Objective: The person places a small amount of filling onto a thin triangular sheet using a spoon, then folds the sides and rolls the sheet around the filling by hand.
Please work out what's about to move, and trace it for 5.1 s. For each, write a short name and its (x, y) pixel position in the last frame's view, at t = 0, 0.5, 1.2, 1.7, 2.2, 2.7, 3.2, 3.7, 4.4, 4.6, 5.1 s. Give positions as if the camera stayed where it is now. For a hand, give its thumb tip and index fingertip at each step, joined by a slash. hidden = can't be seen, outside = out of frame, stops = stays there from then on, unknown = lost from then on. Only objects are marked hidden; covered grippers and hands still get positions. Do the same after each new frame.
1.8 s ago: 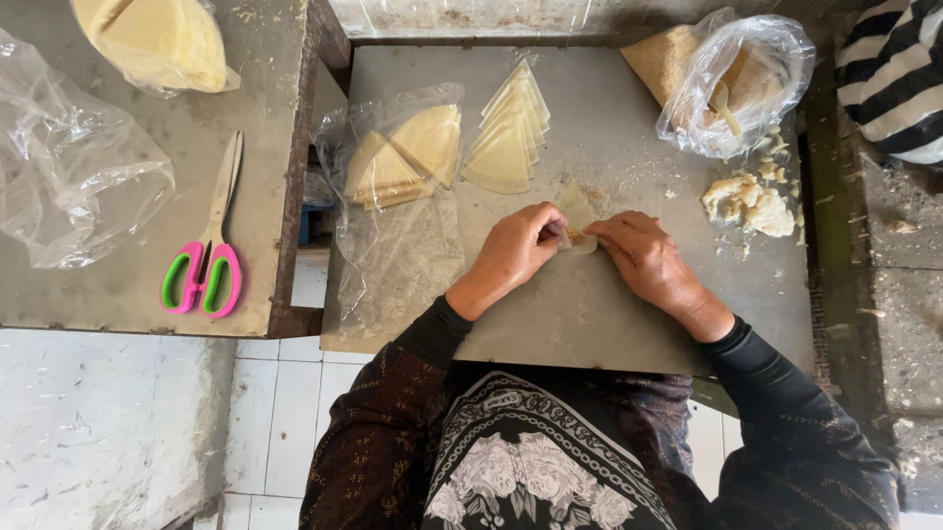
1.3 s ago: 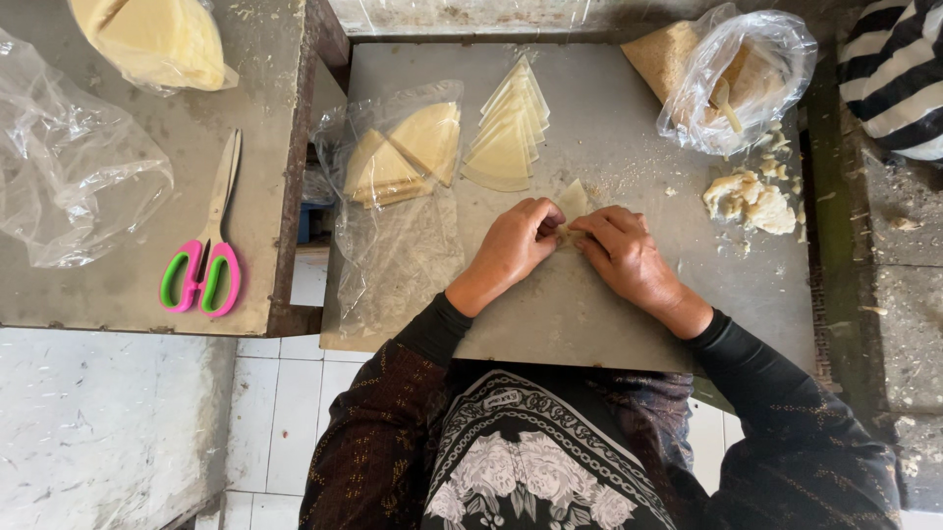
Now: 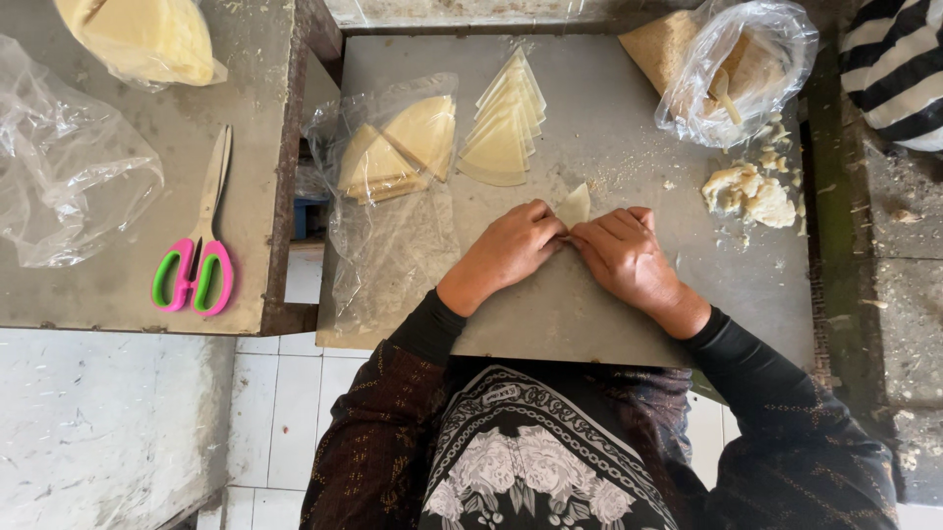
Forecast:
left hand: (559, 246)/(560, 232) (562, 227)/(556, 216) (563, 233)/(556, 225) (561, 222)/(555, 216) (563, 218)/(554, 212) (566, 226)/(556, 220) (556, 204)/(555, 190) (560, 203)/(557, 193) (479, 172)/(463, 163) (476, 171)/(463, 166) (494, 158)/(485, 168)
right hand: (578, 241)/(577, 230) (582, 236)/(582, 221) (573, 242)/(577, 231) (575, 236)/(575, 221) (579, 227)/(581, 217) (580, 228)/(581, 218) (595, 216)/(576, 175) (585, 206)/(576, 186) (905, 121)/(894, 119) (866, 80)/(861, 73) (500, 185)/(502, 156)

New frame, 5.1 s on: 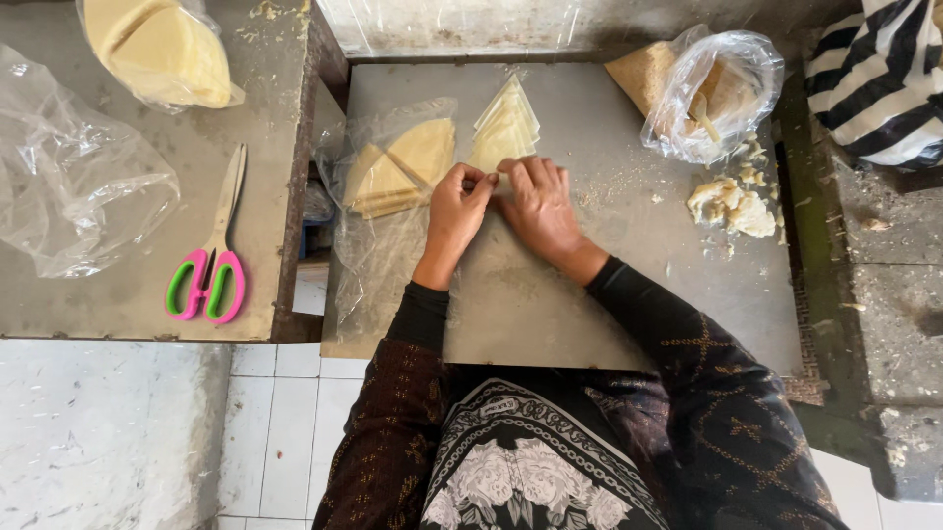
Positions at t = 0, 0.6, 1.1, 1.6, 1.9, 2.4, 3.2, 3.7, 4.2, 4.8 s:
thin triangular pastry sheet: (497, 158) (605, 143) (559, 221) (554, 223) (556, 223) (560, 220) (574, 214) (592, 225) (576, 231) (575, 232)
small pale spoon: (706, 122) (706, 122) (706, 122) (706, 122) (706, 122) (706, 122) (730, 120) (737, 126) (749, 121) (602, 230)
left hand: (495, 172)/(487, 182) (528, 185)/(526, 191) (542, 218)/(534, 209) (533, 219)/(527, 214) (535, 218)/(530, 213) (541, 219)/(534, 213) (566, 204)/(559, 197) (581, 211)/(573, 204) (548, 233)/(539, 225) (546, 241)/(539, 229)
right hand: (501, 197)/(503, 170) (600, 155)/(598, 154) (569, 258)/(571, 226) (599, 224)/(609, 181) (586, 238)/(586, 195) (598, 213)/(610, 174) (737, 129)/(734, 130) (743, 129)/(736, 131) (779, 139)/(770, 139) (636, 233)/(632, 228)

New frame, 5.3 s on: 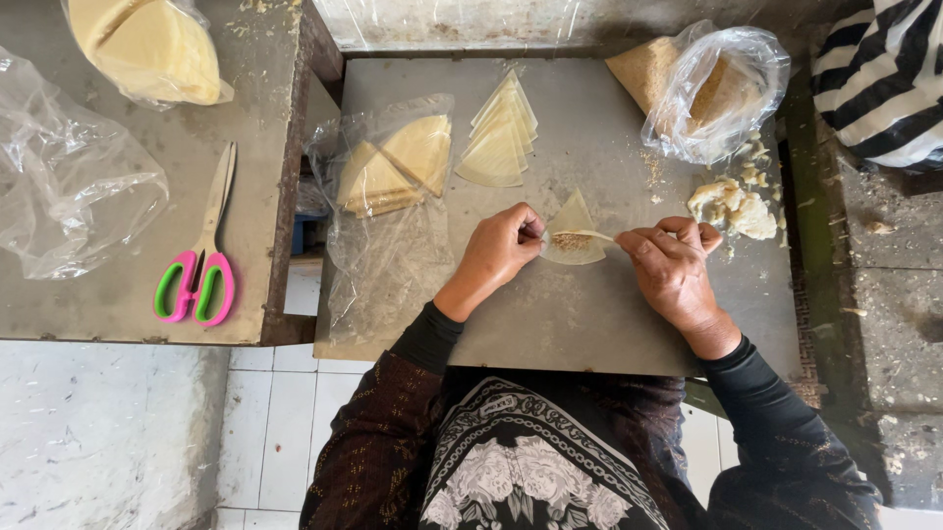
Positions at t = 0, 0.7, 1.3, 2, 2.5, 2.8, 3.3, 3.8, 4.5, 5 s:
small pale spoon: (592, 236) (662, 182) (722, 109) stops
left hand: (543, 242)/(536, 231) (545, 235)/(540, 228) (556, 238)/(552, 227) (560, 245)/(554, 230) (560, 246)/(559, 238) (564, 255)/(563, 243) (562, 262)/(561, 244) (562, 243)/(560, 230) (563, 255)/(560, 245) (563, 246)/(556, 239)
right hand: (631, 245)/(621, 238) (706, 194)/(700, 190) (641, 217)/(643, 198) (594, 248)/(588, 237) (580, 256)/(577, 243) (580, 268)/(578, 248) (584, 261)/(578, 245) (584, 250)/(580, 238) (575, 255)/(578, 247) (576, 249)/(577, 241)

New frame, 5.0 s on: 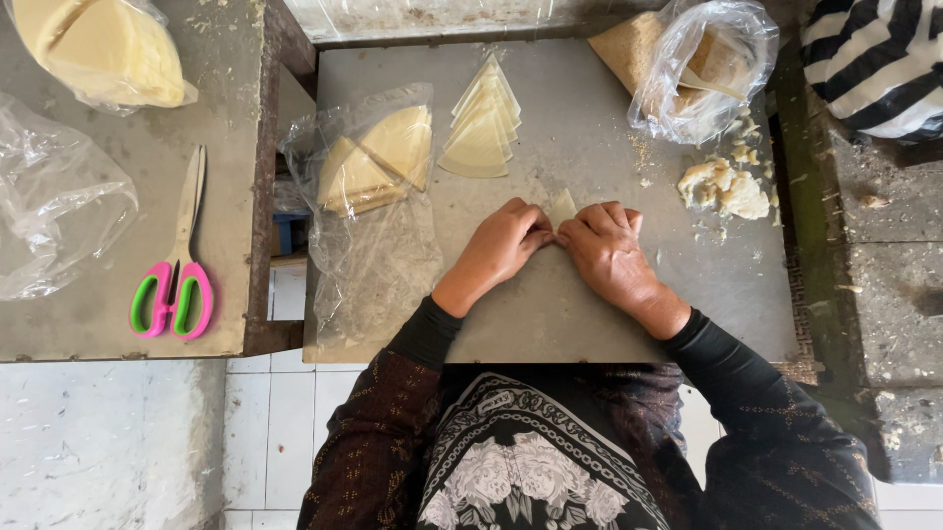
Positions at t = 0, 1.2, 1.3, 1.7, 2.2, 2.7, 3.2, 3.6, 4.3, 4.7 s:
thin triangular pastry sheet: (561, 218) (554, 215) (555, 212) (552, 212) (544, 207) (555, 198) hidden hidden hidden hidden
thin triangular pastry sheet: (474, 146) (474, 146) (474, 146) (474, 146) (474, 146) (474, 146) (474, 146) (473, 144) (517, 107) (624, 83)
left hand: (549, 236)/(541, 229) (547, 222)/(540, 218) (548, 220)/(540, 213) (545, 218)/(540, 211) (519, 194)/(516, 182) (459, 169)/(442, 157) (455, 164)/(447, 162) (473, 163)/(460, 151) (488, 169)/(471, 143) (489, 176)/(480, 155)
right hand: (562, 238)/(562, 231) (566, 227)/(565, 215) (568, 224)/(565, 213) (570, 223)/(562, 209) (575, 220)/(558, 183) (580, 206)/(562, 186) (783, 102)/(776, 98) (820, 81)/(825, 55) (537, 114)/(540, 107) (625, 91)/(622, 85)

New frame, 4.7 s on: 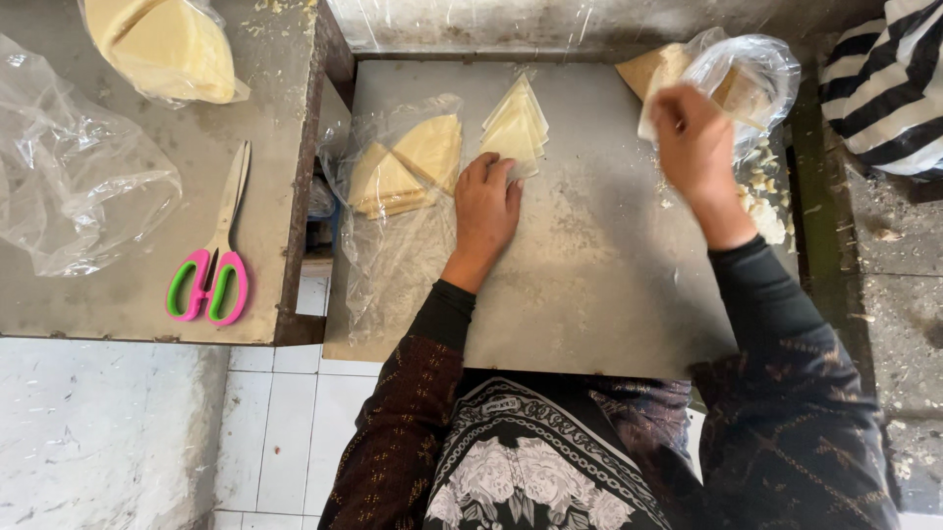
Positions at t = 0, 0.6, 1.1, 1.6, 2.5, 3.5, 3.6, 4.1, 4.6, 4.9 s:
thin triangular pastry sheet: (656, 106) (588, 218) (589, 216) (586, 216) (577, 216) stops
small pale spoon: (744, 119) (744, 119) (730, 117) (729, 119) (615, 212) (602, 212) (601, 212) (749, 117) (721, 126) (721, 126)
left hand: (519, 185)/(512, 164) (566, 225)/(555, 208) (564, 223)/(556, 205) (563, 224)/(556, 207) (549, 218)/(542, 207) (550, 217)/(544, 208) (550, 218)/(546, 209) (556, 218)/(550, 209) (555, 216)/(550, 205) (560, 225)/(555, 207)
right hand: (656, 113)/(654, 108) (650, 198)/(649, 193) (734, 129)/(740, 124) (736, 123)/(737, 131) (640, 213)/(640, 209) (636, 240)/(625, 215) (638, 234)/(629, 213) (790, 139)/(781, 141) (618, 246)/(604, 230) (611, 240)/(597, 226)

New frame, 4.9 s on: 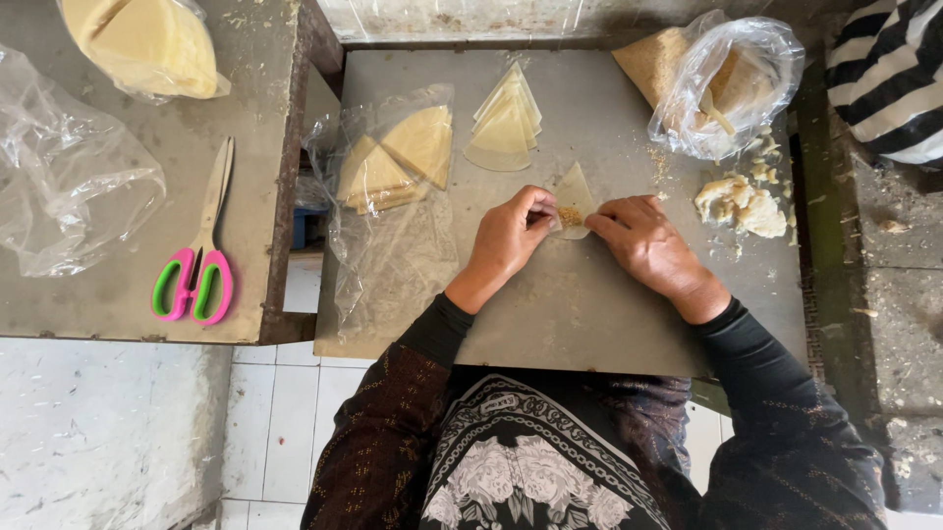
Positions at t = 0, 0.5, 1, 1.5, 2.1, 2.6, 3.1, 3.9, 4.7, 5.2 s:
left hand: (554, 219)/(549, 201) (557, 218)/(555, 200) (564, 237)/(564, 217) (564, 235)/(562, 219) (568, 220)/(560, 211) (563, 227)/(559, 221) (564, 215)/(555, 210) (566, 208)/(558, 204) (565, 212)/(561, 206) (558, 198)/(561, 179)
right hand: (607, 235)/(592, 220) (579, 226)/(577, 212) (583, 240)/(577, 219) (583, 230)/(578, 216) (586, 228)/(583, 216) (574, 234)/(576, 220) (576, 226)/(580, 214) (586, 212)/(586, 204) (594, 212)/(588, 204) (595, 202)/(578, 166)

